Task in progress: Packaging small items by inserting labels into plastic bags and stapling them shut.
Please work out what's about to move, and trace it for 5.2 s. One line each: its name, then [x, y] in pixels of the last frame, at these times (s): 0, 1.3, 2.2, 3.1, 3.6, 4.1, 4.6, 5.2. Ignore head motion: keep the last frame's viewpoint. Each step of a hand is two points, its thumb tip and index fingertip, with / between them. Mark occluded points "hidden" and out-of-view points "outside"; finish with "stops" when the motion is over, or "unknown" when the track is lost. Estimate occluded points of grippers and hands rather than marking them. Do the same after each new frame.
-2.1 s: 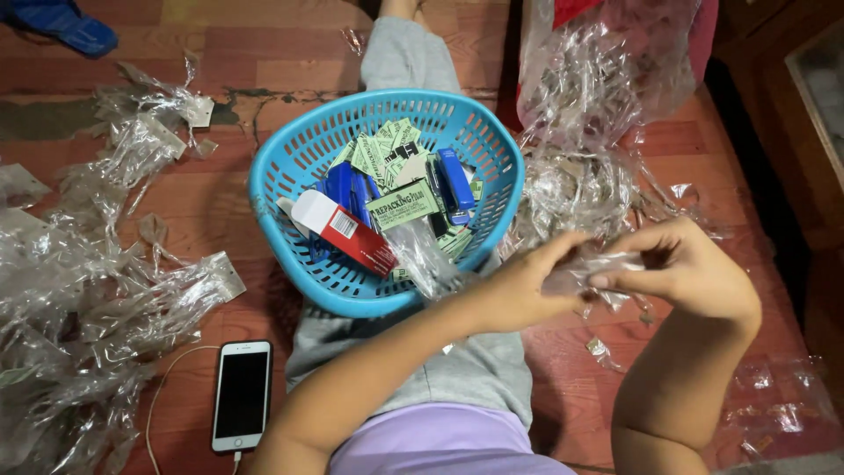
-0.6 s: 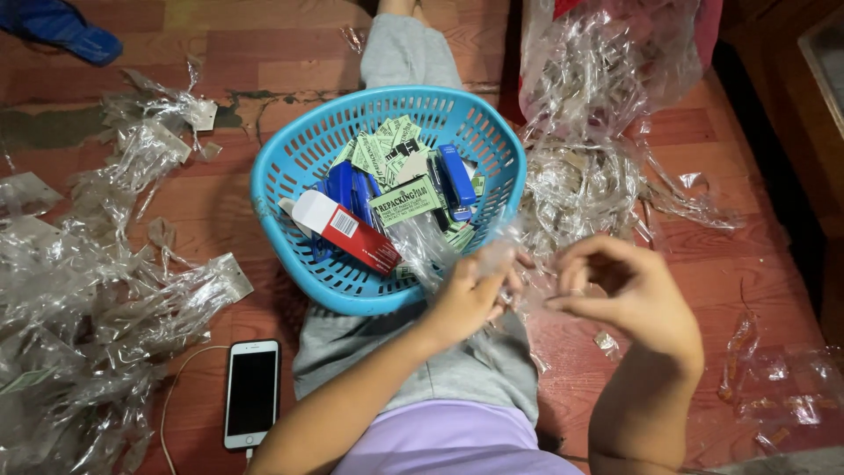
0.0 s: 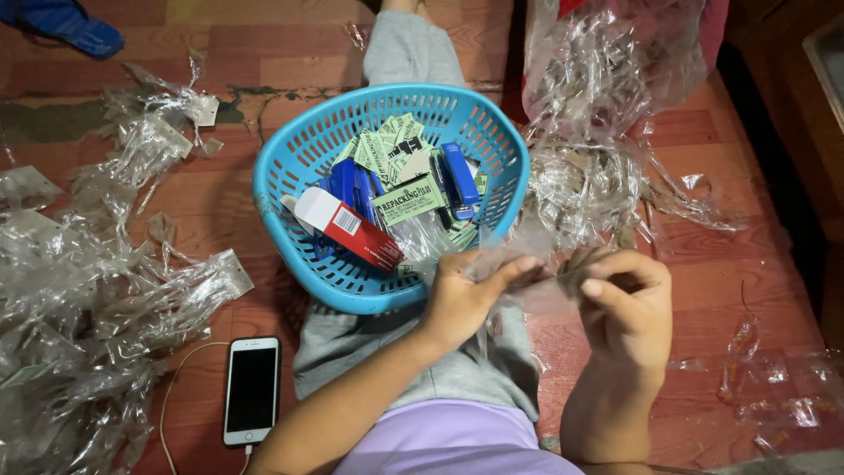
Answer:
bunch of clear plastic packets: [525, 274] [516, 307] [447, 302] [480, 339] [459, 333] [453, 290] [437, 274] [466, 265]
green printed label: [410, 201] [410, 201] [406, 228] [463, 223] [474, 257] [473, 224] [441, 209] [493, 212]
blue stapler: [459, 178] [459, 178] [459, 178] [459, 178] [459, 178] [459, 178] [456, 161] [581, 176]
left hand: [531, 257]/[535, 258] [506, 264]/[540, 286] [417, 241]/[441, 278] [458, 246]/[466, 275] [508, 302]/[516, 273] [457, 271]/[477, 243] [459, 221]/[456, 221] [463, 243]/[464, 236]
right hand: [581, 288]/[588, 277] [543, 295]/[567, 283] [429, 211]/[429, 189] [535, 347]/[544, 333] [504, 268]/[539, 264] [500, 231]/[549, 191] [451, 156]/[474, 157] [521, 189]/[544, 132]

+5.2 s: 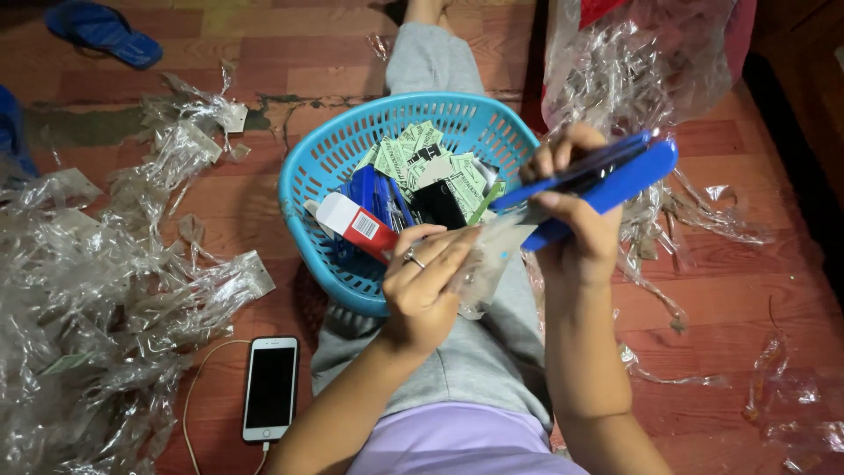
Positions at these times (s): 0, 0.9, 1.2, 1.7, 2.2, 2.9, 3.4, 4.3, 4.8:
bunch of clear plastic packets: [480, 270] [470, 281] [463, 304] hidden hidden hidden hidden hidden hidden
green printed label: [508, 219] [492, 224] [464, 254] hidden hidden hidden hidden hidden hidden
blue stapler: [596, 185] [546, 188] [472, 172] [471, 185] stops
bunch of clear plastic packets: hidden hidden hidden hidden [642, 154] [524, 237] [494, 256] [473, 272] [500, 292]
left hand: [478, 248]/[479, 242] [492, 259]/[480, 238] [484, 260]/[478, 244] [140, 294]/[133, 266] [118, 305]/[103, 263] [561, 313]/[548, 221] [526, 299]/[530, 276] [499, 264]/[512, 234] [512, 260]/[541, 277]
right hand: [536, 196]/[561, 141] [564, 152]/[516, 176] [454, 182]/[474, 183] [645, 183]/[674, 172] [651, 188]/[654, 198] [515, 254]/[506, 236] [592, 241]/[603, 229] [589, 263]/[612, 253] [506, 290]/[525, 278]

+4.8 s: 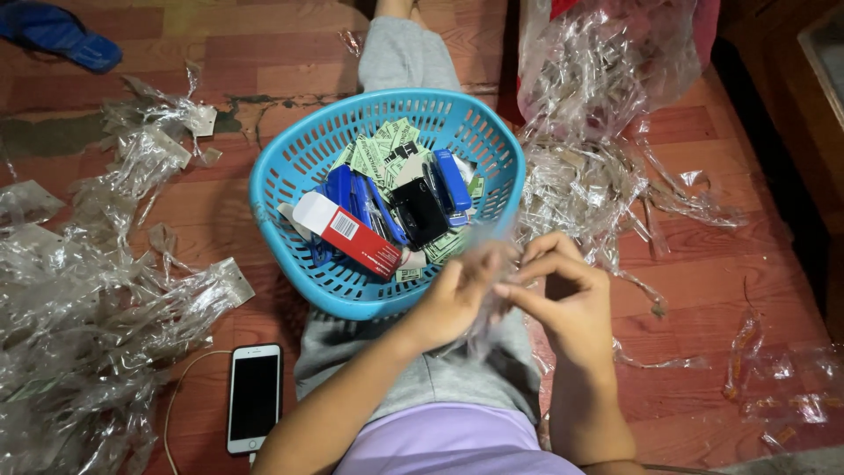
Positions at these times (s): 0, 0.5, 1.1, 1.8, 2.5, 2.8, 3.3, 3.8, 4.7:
bunch of clear plastic packets: [485, 293] [498, 284] [502, 285] [511, 294] [515, 267] [504, 267] [397, 269] [369, 266] [372, 265]
left hand: [496, 261]/[526, 276] [523, 277]/[551, 291] [494, 253]/[515, 259] [505, 279]/[526, 289] [494, 266]/[517, 267] [508, 275]/[522, 262] [391, 227]/[406, 264] [354, 213]/[359, 247] [349, 213]/[360, 242]
right hand: [491, 291]/[510, 278] [528, 264]/[547, 258] [558, 246]/[577, 230] [520, 268]/[536, 252] [517, 268]/[546, 260] [505, 257]/[531, 253] [389, 157]/[362, 129] [381, 146]/[376, 139] [402, 136]/[395, 129]

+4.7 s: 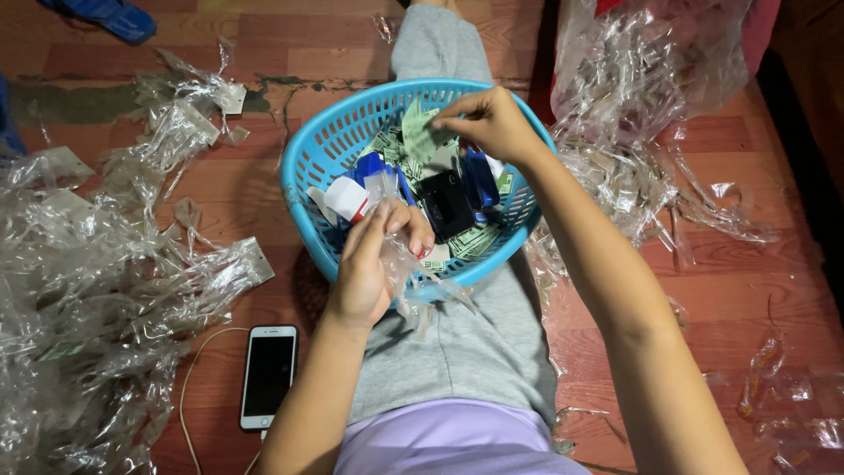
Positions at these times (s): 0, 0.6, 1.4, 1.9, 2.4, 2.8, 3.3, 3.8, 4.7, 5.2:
blue stapler: [480, 179] [480, 179] [480, 179] [480, 179] [480, 179] [480, 179] [581, 127] [547, 186] [480, 155] [485, 155]
bunch of clear plastic packets: [402, 257] [407, 260] [412, 259] [449, 255] [449, 267] [435, 271] [446, 258] [463, 270] [428, 252] [428, 270]
green printed label: [419, 128] [423, 136] [429, 146] [449, 211] [485, 202] [469, 202] [474, 193] [499, 204] [416, 154] [446, 191]
black hole punch: [446, 203] [446, 203] [446, 203] [446, 203] [446, 203] [446, 203] [446, 203] [446, 203] [446, 203] [484, 159]
left hand: [384, 204]/[391, 234] [394, 209]/[404, 237] [403, 211]/[413, 240] [443, 234]/[466, 251] [473, 233]/[468, 222] [453, 214]/[455, 210] [443, 215]/[448, 215] [471, 217]/[472, 213] [403, 201]/[424, 192] [421, 212]/[435, 218]
right hand: [435, 129]/[429, 121] [430, 165]/[441, 152] [418, 155]/[415, 144] [457, 237]/[472, 215] [461, 210]/[480, 150] [482, 112]/[487, 129] [535, 146]/[582, 84] [594, 146]/[519, 163] [458, 148]/[482, 136] [475, 175]/[472, 143]

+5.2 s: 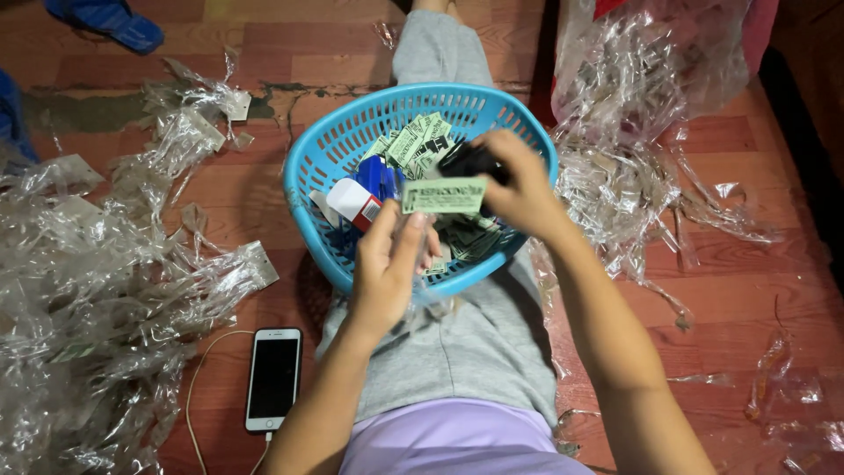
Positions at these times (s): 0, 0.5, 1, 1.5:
bunch of clear plastic packets: [426, 274] [441, 258] [442, 250] [413, 281]
green printed label: [443, 197] [454, 204] [458, 211] [438, 200]
black hole punch: [472, 166] [509, 197] [504, 201] [464, 236]
left hand: [419, 217]/[432, 223] [439, 224]/[447, 236] [444, 228]/[451, 236] [413, 221]/[428, 225]
right hand: [473, 180]/[470, 148] [494, 218]/[483, 166] [490, 165]/[501, 199] [430, 211]/[434, 198]

